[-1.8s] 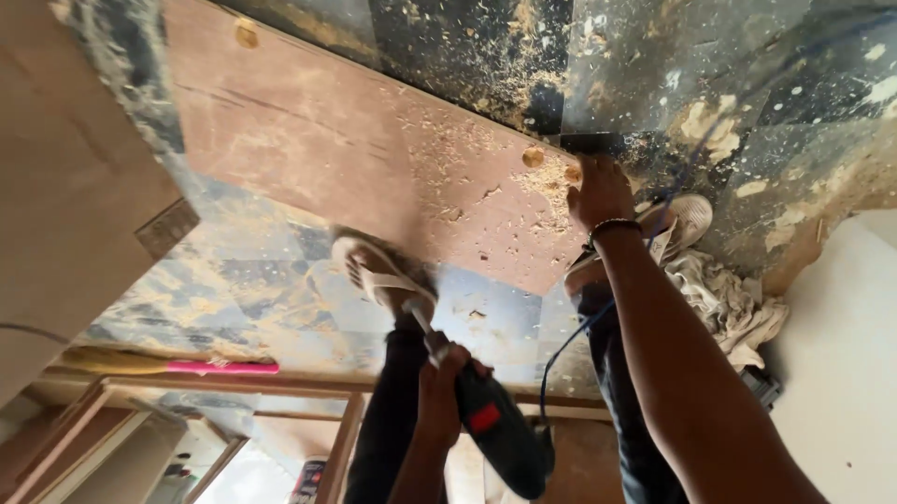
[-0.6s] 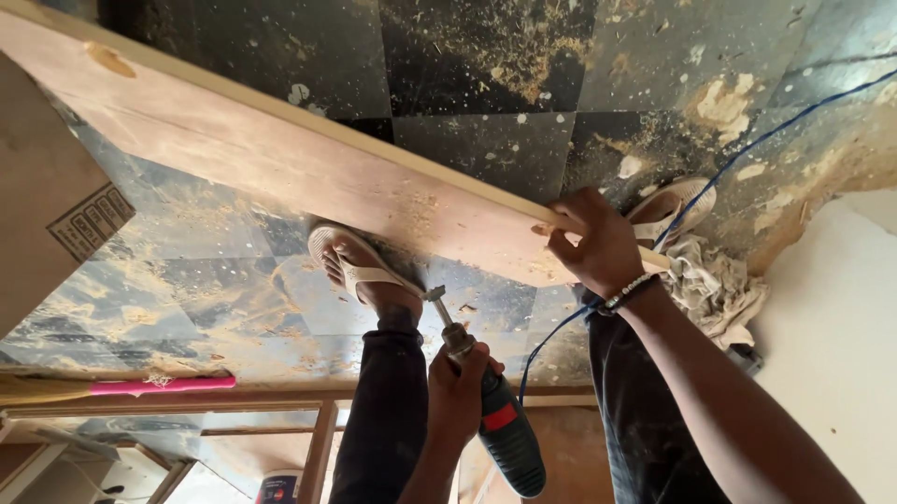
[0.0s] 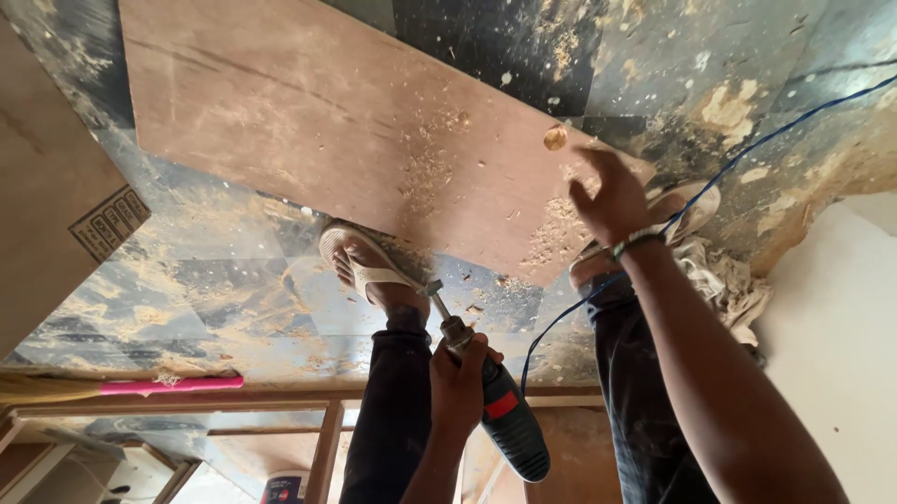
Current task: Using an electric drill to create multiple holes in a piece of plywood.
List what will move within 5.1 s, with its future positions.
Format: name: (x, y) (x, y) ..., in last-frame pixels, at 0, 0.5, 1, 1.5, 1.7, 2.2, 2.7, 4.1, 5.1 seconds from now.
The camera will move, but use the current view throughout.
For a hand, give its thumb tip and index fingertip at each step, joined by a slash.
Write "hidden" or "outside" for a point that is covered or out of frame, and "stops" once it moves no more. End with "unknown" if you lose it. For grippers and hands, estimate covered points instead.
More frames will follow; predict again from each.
dark green corded electric drill: (506, 413) (476, 421) (305, 497) (227, 316) (244, 188) (247, 78) stops
left hand: (482, 338)/(484, 344) (424, 337)/(440, 347) (267, 370)/(287, 385) (221, 158)/(258, 195) (238, 47)/(281, 93) outside/(294, 27) outside/(289, 33) outside/(288, 28) outside/(288, 24)
right hand: (572, 185)/(578, 149) (489, 406)/(476, 370) outside/(361, 430) (172, 500)/(250, 314) (207, 323)/(273, 166) (193, 162)/(259, 33) (192, 164)/(263, 38) (202, 163)/(265, 36) (205, 160)/(271, 36)

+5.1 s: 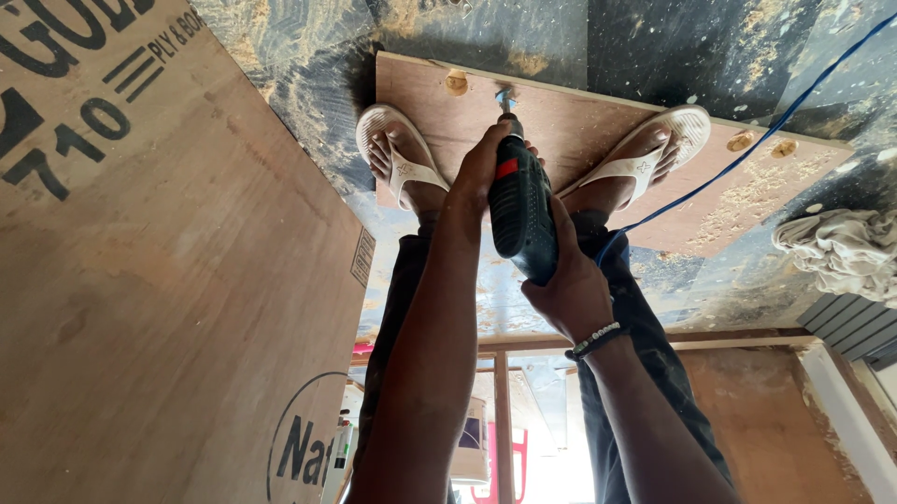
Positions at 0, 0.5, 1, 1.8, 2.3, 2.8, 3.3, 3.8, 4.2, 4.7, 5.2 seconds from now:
dark green corded electric drill: (520, 203) (520, 203) (514, 186) (510, 204) (514, 203) (510, 207) (517, 205) (517, 204) (517, 202) (516, 204) (531, 204)
left hand: (504, 121)/(523, 135) (504, 121)/(522, 136) (543, 198)/(533, 191) (495, 111)/(520, 122) (496, 111)/(521, 120) (490, 118)/(514, 127) (497, 112)/(522, 120) (498, 110)/(521, 120) (498, 111)/(522, 120) (497, 111)/(522, 120) (534, 148)/(538, 163)

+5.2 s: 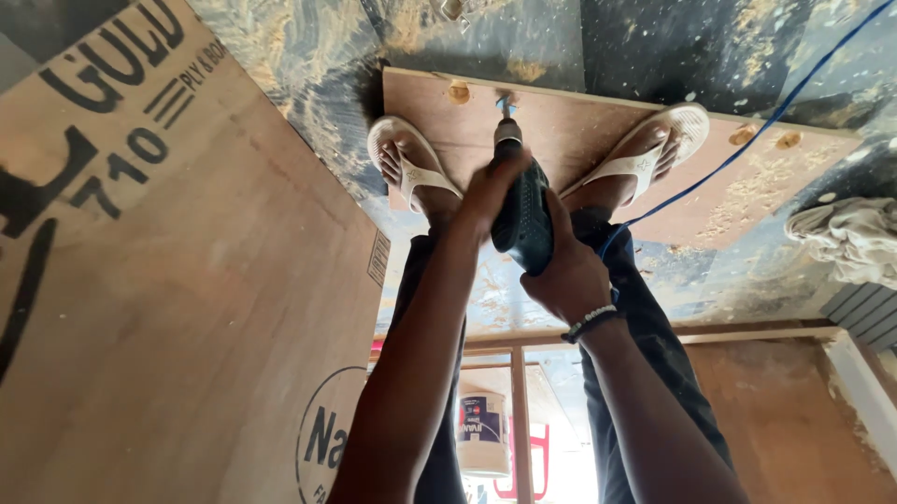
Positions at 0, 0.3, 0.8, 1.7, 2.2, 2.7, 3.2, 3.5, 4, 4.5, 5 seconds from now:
dark green corded electric drill: (524, 207) (517, 190) (516, 187) (515, 180) (514, 177) (508, 179) (508, 178) (514, 175) (518, 178) (511, 181) (508, 178)
left hand: (525, 155)/(532, 167) (537, 199)/(531, 186) (533, 189)/(529, 184) (531, 181)/(524, 182) (526, 180)/(526, 183) (521, 179)/(527, 182) (523, 172)/(531, 179) (529, 173)/(537, 178) (534, 176)/(530, 181) (522, 180)/(526, 180) (524, 176)/(533, 178)
right hand: (532, 273)/(555, 185) (533, 272)/(556, 182) (535, 272)/(554, 175) (539, 267)/(551, 168) (536, 266)/(547, 167) (528, 263)/(539, 167) (530, 263)/(534, 165) (540, 261)/(541, 165) (545, 262)/(547, 166) (538, 262)/(538, 170) (534, 259)/(531, 168)

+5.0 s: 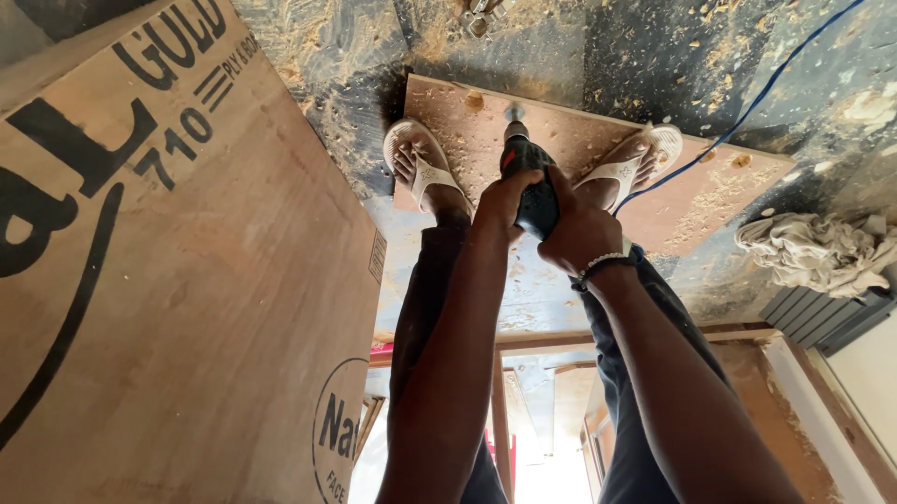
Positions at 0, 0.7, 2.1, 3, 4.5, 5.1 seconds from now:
dark green corded electric drill: (527, 174) (530, 178) (527, 178) (541, 216) (524, 212) (526, 196)
left hand: (537, 174)/(541, 178) (541, 180)/(533, 180) (533, 180)/(539, 177) (554, 221)/(550, 210) (514, 138)/(514, 171) (514, 129)/(520, 155)
right hand: (554, 242)/(554, 162) (557, 243)/(560, 164) (557, 242)/(553, 166) (566, 290)/(572, 208) (552, 276)/(560, 198) (552, 260)/(560, 182)

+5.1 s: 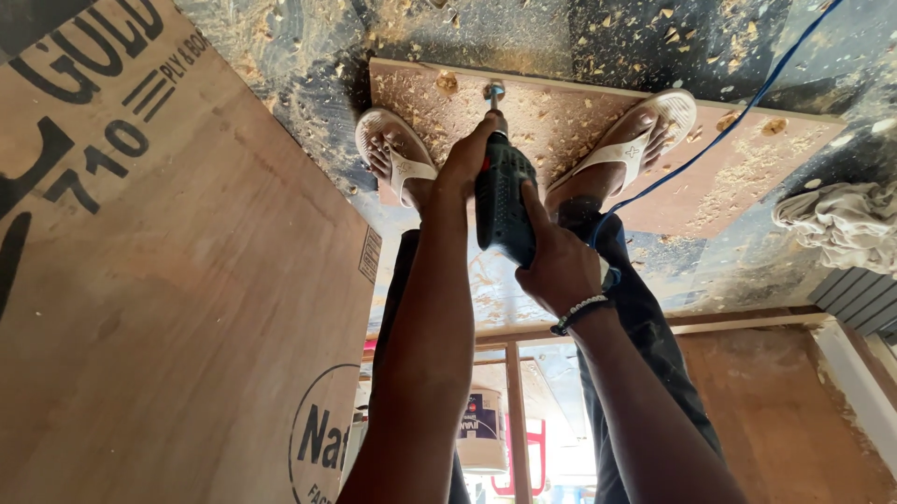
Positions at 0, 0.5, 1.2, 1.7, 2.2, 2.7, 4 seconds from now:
dark green corded electric drill: (505, 193) (508, 185) (510, 177) (513, 190) (515, 317) (583, 390) outside
left hand: (491, 116)/(504, 144) (515, 129)/(513, 147) (515, 124)/(508, 143) (518, 132)/(511, 150) (491, 220)/(495, 223) (539, 291)/(542, 297) (744, 255)/(723, 250)
right hand: (528, 267)/(531, 178) (523, 254)/(538, 164) (516, 243)/(541, 157) (521, 265)/(545, 176) (561, 394)/(536, 324) (652, 474)/(595, 416) (896, 45)/outside

